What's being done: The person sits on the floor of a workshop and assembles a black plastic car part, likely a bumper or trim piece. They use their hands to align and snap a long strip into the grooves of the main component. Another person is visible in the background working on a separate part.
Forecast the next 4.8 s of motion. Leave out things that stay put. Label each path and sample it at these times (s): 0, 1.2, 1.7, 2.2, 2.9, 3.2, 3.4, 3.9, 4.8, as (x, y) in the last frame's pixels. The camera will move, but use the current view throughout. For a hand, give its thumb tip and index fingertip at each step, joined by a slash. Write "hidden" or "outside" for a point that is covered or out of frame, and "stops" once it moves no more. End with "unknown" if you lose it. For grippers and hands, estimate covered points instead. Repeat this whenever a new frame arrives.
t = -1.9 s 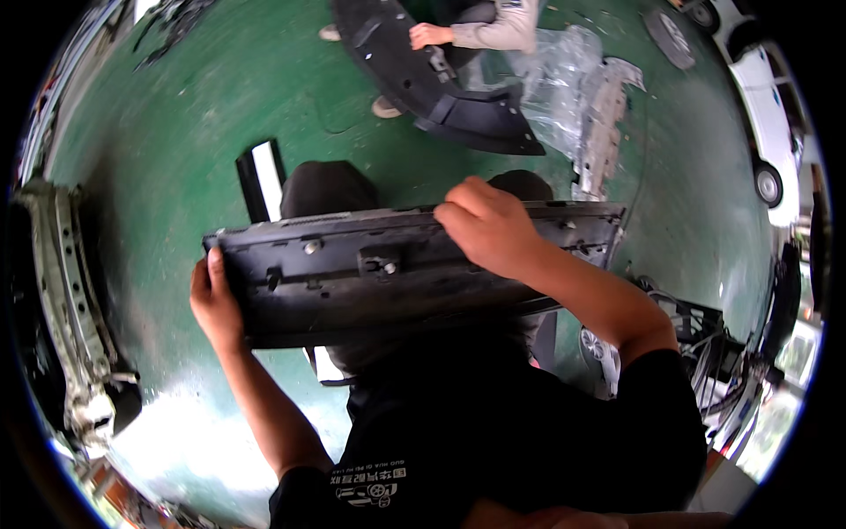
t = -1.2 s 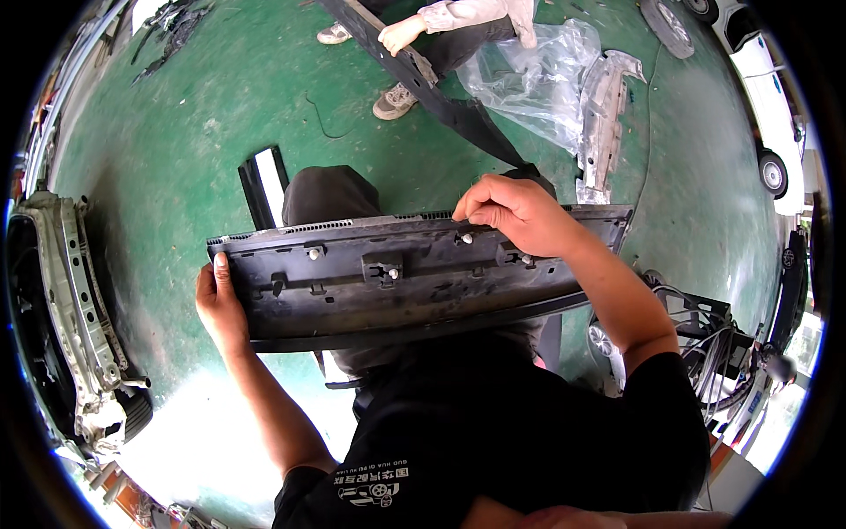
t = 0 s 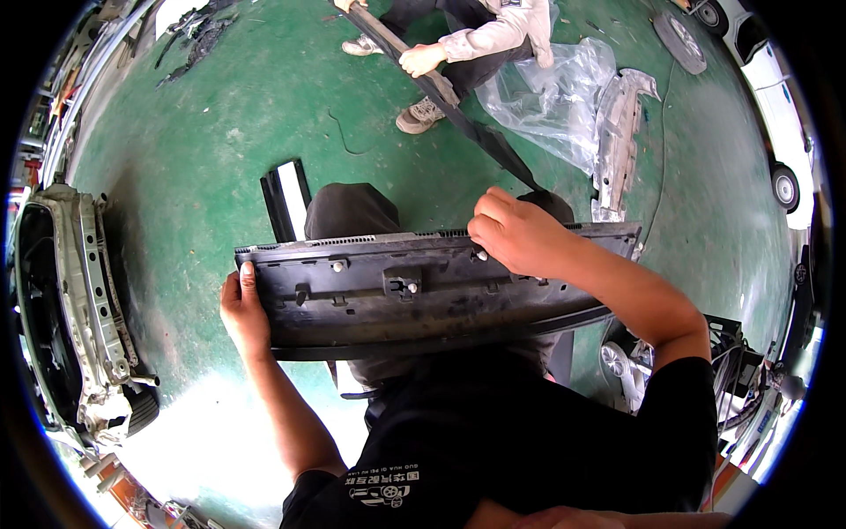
thin gray tape strip: hidden (532, 231) (525, 231) (559, 233) (567, 240) (571, 239) (568, 236) (553, 254) (558, 254)
right hand: (482, 244)/(485, 237) (530, 202)/(533, 202) (529, 232)/(536, 224) (570, 238)/(575, 237) (589, 239)/(599, 240) (602, 240)/(610, 242) (598, 234)/(609, 233) (539, 233)/(553, 223) (570, 239)/(582, 232)

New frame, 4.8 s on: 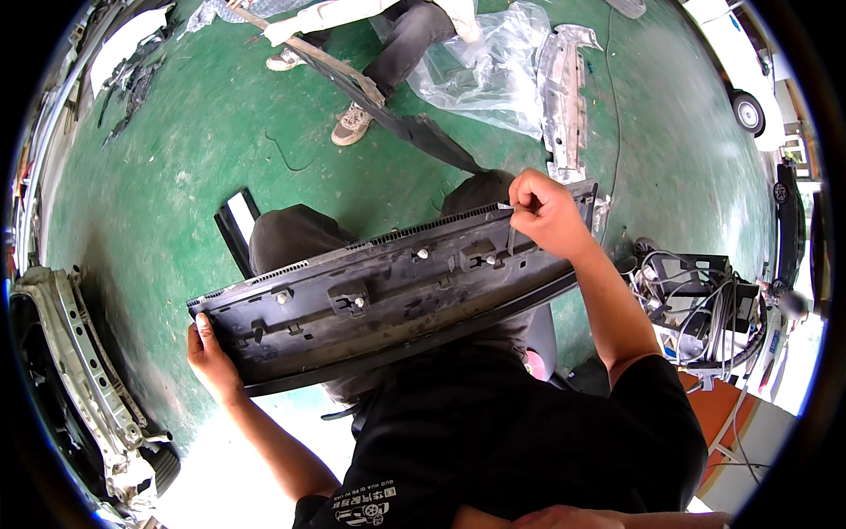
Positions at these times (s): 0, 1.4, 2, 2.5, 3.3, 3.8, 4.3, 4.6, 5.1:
long black plastic car trim panel: (395, 296) (394, 293) (393, 294) (392, 295) (410, 289) (405, 288) (394, 291) (394, 291) (405, 291)
thin gray tape strip: (510, 233) (502, 199) (525, 203) hidden hidden hidden hidden hidden hidden
right hand: (520, 214)/(531, 205) (503, 199)/(509, 194) (526, 179)/(530, 176) (639, 199)/(639, 188) (627, 240)/(620, 232) (429, 233)/(418, 211) (377, 242)/(370, 236) (379, 242)/(379, 237) (378, 274)/(376, 270)

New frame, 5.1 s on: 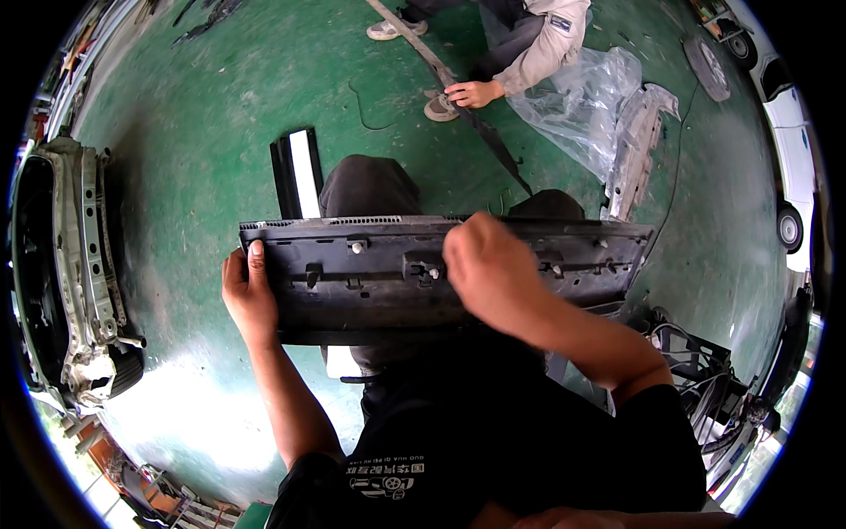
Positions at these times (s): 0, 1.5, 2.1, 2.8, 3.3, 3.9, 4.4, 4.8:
left hand: (252, 243)/(253, 256) (439, 232)/(453, 226) (438, 231)/(457, 221) (407, 211)/(412, 211) (428, 235)/(444, 227) (415, 223)/(424, 218) (423, 240)/(445, 226) (432, 234)/(445, 229)
right hand: (457, 254)/(460, 249) (499, 212)/(510, 219) (499, 212)/(510, 222) (497, 212)/(507, 222) stops

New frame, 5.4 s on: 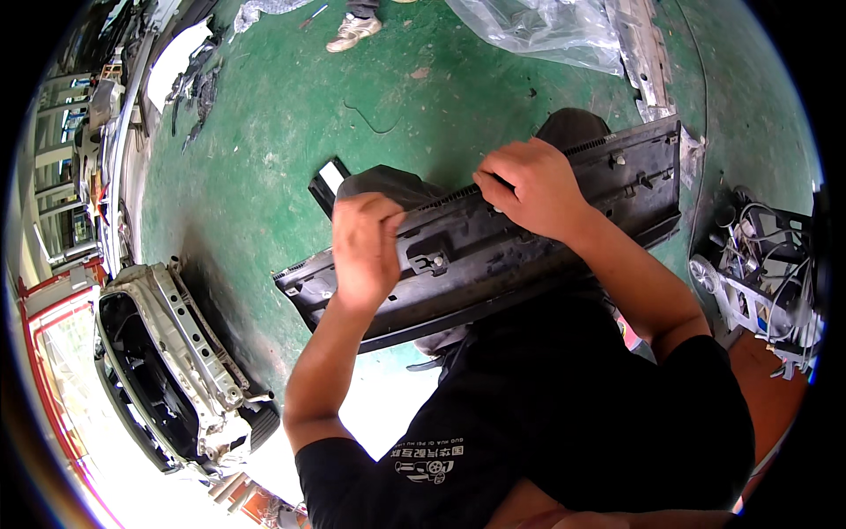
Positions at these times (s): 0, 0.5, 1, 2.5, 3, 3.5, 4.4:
long black plastic car trim panel: (477, 249) (458, 254) (408, 288) (420, 304) stops
left hand: (396, 214)/(397, 211) (383, 241)/(364, 240) (383, 267)/(355, 237) (487, 245)/(453, 227) (481, 243)/(447, 225) (478, 244)/(448, 229) (467, 232)/(451, 235)
right hand: (478, 179)/(496, 182) (587, 151)/(583, 119) (517, 184)/(519, 166) (560, 194)/(543, 188) (562, 189)/(545, 187) (554, 194)/(541, 190) (564, 202)/(553, 200)

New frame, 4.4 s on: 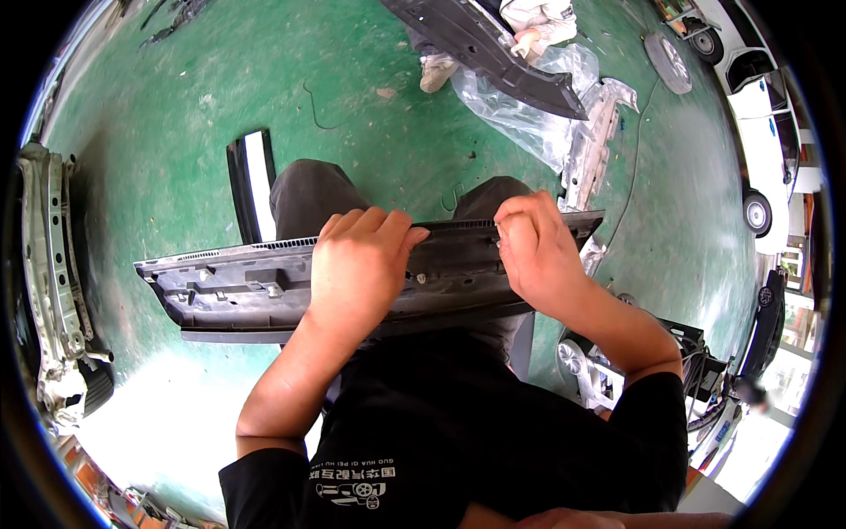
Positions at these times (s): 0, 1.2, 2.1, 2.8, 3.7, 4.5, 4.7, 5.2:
left hand: (417, 232)/(400, 230) (411, 230)/(396, 227) (407, 223)/(390, 222) (395, 214)/(379, 213) stops
right hand: (509, 238)/(507, 230) (527, 231)/(537, 207) (499, 209)/(505, 205) (506, 221)/(502, 206) (492, 209)/(483, 192) (505, 211)/(506, 203) (507, 211)/(509, 200) (501, 201)/(505, 199)

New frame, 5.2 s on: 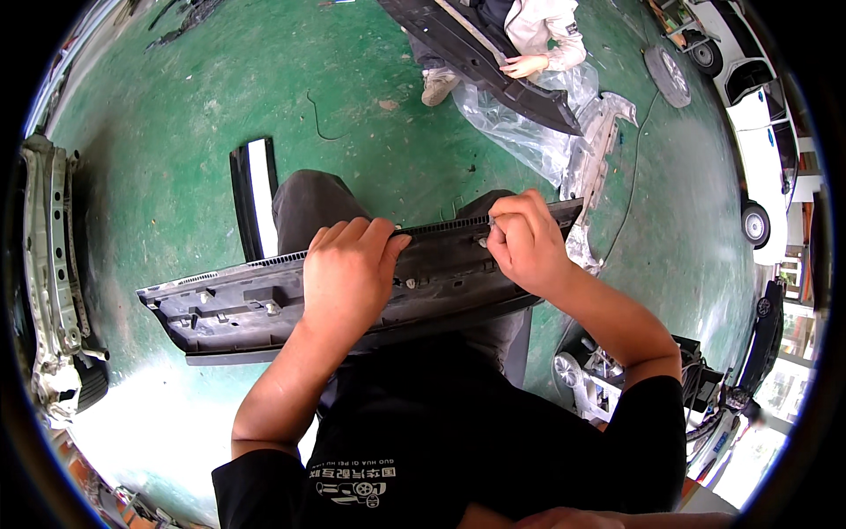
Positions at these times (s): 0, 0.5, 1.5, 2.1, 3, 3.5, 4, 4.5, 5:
small gray tape scrap: hidden hidden hidden hidden hidden (506, 216) (514, 223) (511, 207) (531, 193)
right hand: (498, 224)/(502, 225) (508, 229)/(515, 226) (503, 232)/(488, 205) (496, 219)/(492, 211) (509, 221)/(506, 218) (506, 214)/(508, 212) (513, 220)/(513, 221) (518, 189)/(517, 189) (517, 192)/(515, 191)

